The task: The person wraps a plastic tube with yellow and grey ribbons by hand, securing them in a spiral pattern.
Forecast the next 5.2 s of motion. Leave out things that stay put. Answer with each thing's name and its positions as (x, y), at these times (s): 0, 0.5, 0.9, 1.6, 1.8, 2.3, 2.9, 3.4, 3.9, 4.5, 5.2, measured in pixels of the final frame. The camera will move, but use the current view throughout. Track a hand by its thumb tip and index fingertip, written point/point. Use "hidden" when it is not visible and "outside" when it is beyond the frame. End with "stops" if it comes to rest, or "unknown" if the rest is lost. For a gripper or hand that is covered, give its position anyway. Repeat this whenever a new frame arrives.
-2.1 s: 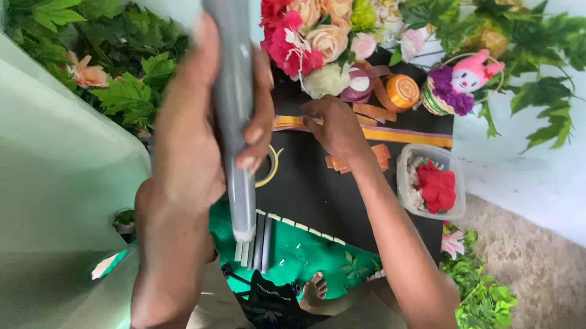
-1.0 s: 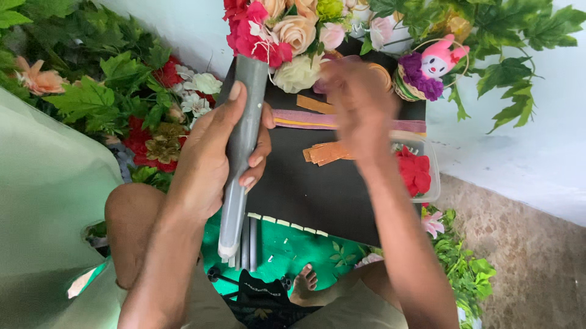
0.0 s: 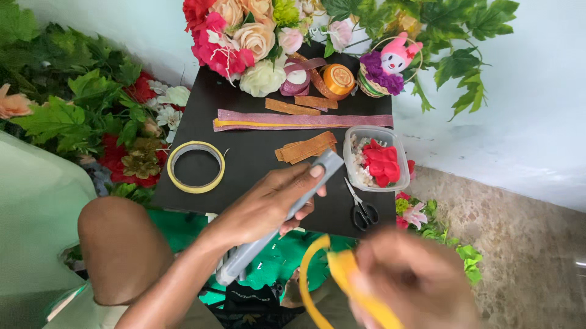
grey plastic tube: (280, 218) (295, 199) (292, 198) (289, 201) (287, 201) (254, 220) (251, 220) (244, 216) (246, 207) stops
yellow satin ribbon strip: (334, 260) (338, 203) (335, 199) (332, 201) (331, 202) (319, 226) (315, 225) (310, 219) (305, 212) stops
small piece of pale yellow tape: hidden hidden hidden hidden hidden hidden hidden (343, 215) (321, 189) (323, 184) (321, 181)
left hand: (319, 168)/(321, 199) (323, 171)/(310, 199) (329, 173)/(313, 197) (328, 176)/(313, 202) (328, 176)/(312, 202) (319, 215)/(301, 211) (319, 217)/(286, 226) (317, 208)/(279, 221) (314, 196)/(284, 216) (317, 195)/(293, 217) (316, 196)/(284, 215)
right hand: (353, 278)/(364, 284) (335, 177)/(336, 184) (335, 177)/(334, 183) (334, 185)/(340, 173) (333, 186)/(339, 175) (318, 245)/(316, 244) (303, 235)/(302, 239) (348, 220)/(352, 217) (324, 197)/(329, 195) (324, 199)/(328, 193) (320, 196)/(320, 182)

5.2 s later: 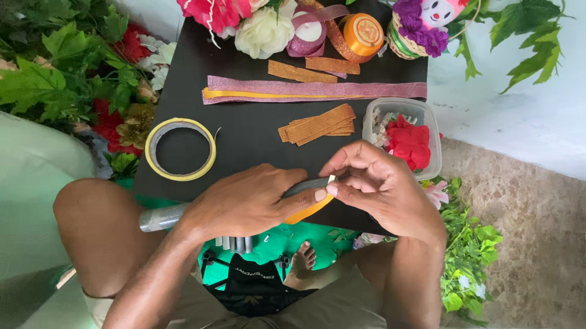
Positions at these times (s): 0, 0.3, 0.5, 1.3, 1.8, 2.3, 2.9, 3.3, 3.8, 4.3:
grey plastic tube: (241, 204) (244, 203) (249, 205) (258, 202) (286, 205) (290, 213) (292, 215) (297, 218) (301, 210) (297, 206)
yellow satin ribbon strip: (308, 210) (318, 204) (332, 196) (309, 211) (338, 196) (341, 173) (343, 178) (346, 179) (346, 181) (343, 174)
small piece of pale yellow tape: (331, 180) (334, 175) (338, 184) (339, 169) (340, 153) (336, 139) hidden hidden hidden hidden
left hand: (324, 192)/(286, 211) (327, 196)/(297, 202) (328, 199)/(299, 201) (334, 190)/(299, 200) (338, 168)/(327, 197) (328, 141)/(326, 192) (325, 136)/(322, 195) (332, 140)/(329, 203) (334, 147)/(326, 202) (322, 129)/(319, 194)
right hand: (330, 189)/(330, 172) (332, 186)/(330, 164) (336, 175)/(324, 159) (336, 179)/(326, 157) (339, 183)/(334, 176) (333, 176)/(334, 195) (335, 173)/(332, 182) (338, 175)/(326, 177) (339, 174)/(331, 169) (339, 169)/(333, 185)

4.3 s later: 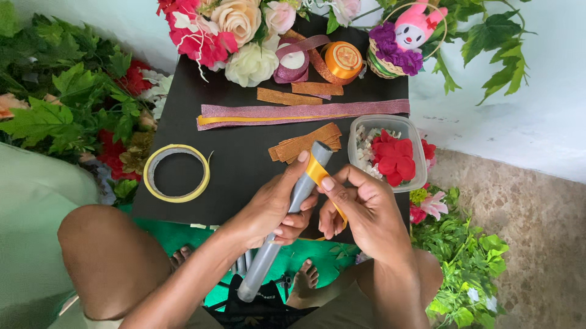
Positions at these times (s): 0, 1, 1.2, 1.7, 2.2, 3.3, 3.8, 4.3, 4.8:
grey plastic tube: (285, 221) (299, 213) (296, 214) (291, 217) (291, 218) (296, 208) (294, 210) (294, 213) (301, 212)
small piece of pale yellow tape: hidden hidden hidden hidden (338, 151) (335, 146) (329, 140) (330, 143) (338, 149)
left hand: (304, 148)/(306, 208) (318, 162)/(322, 214) (318, 161)/(315, 212) (306, 149)/(307, 206) (306, 150)/(306, 208) (312, 154)/(310, 209) (305, 147)/(304, 205) (304, 150)/(302, 208) (316, 155)/(323, 211)
right hand: (323, 184)/(320, 199) (329, 180)/(320, 184) (326, 179)/(318, 181) (325, 182)/(321, 192) (323, 182)/(321, 194) (325, 183)/(321, 183) (321, 181)/(318, 192) (320, 182)/(317, 191) (325, 184)/(317, 186)

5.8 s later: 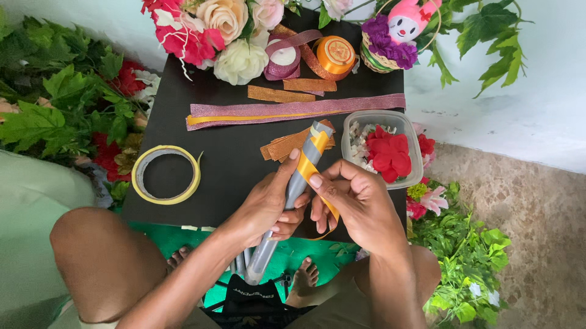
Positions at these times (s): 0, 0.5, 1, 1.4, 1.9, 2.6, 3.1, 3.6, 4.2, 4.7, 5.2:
grey plastic tube: (287, 203) (288, 207) (297, 197) (295, 197) (289, 199) (293, 207) (295, 192) (291, 191) (293, 196) (300, 193) (297, 186)
small piece of pale yellow tape: (315, 133) (316, 134) (327, 135) hidden hidden hidden hidden hidden hidden hidden hidden
left hand: (294, 146)/(300, 204) (290, 147)/(298, 207) (313, 157)/(315, 208) (307, 156)/(306, 207) (297, 146)/(299, 205) (301, 150)/(304, 212) (308, 157)/(306, 208) (298, 145)/(301, 202) (297, 147)/(298, 207) (307, 151)/(317, 207) (311, 159)/(308, 206)
right hand: (311, 181)/(310, 191) (310, 183)/(309, 191) (314, 181)/(307, 186) (313, 179)/(309, 182) (312, 179)/(311, 188) (313, 185)/(307, 189) (314, 177)/(310, 178) (312, 178)/(311, 188) (312, 180)/(309, 185) (315, 178)/(309, 183) (315, 178)/(312, 182)

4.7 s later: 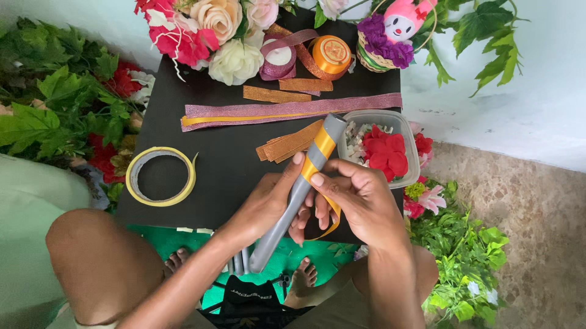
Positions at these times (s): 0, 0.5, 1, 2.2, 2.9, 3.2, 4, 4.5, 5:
grey plastic tube: (296, 193) (293, 187) (293, 189) (295, 186) (298, 189) (302, 184) stops
left hand: (302, 151)/(313, 207) (307, 159)/(305, 206) (302, 154)/(301, 206) (306, 157)/(305, 206) (303, 158)/(305, 209) (312, 158)/(316, 208) (304, 155)/(305, 203) (302, 155)/(304, 207) (310, 161)/(309, 209)

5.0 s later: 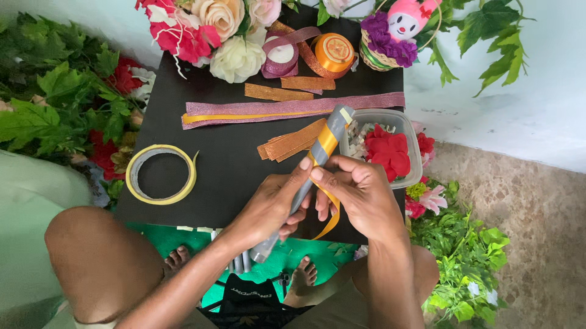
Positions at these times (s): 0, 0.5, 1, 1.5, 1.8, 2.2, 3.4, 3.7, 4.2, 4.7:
grey plastic tube: (301, 184) (299, 182) (301, 185) (305, 179) (302, 175) (303, 177) (303, 170) stops
small piece of pale yellow tape: (346, 115) (337, 109) (339, 110) (342, 108) (333, 102) (336, 104) (331, 97) (331, 98) hidden hidden

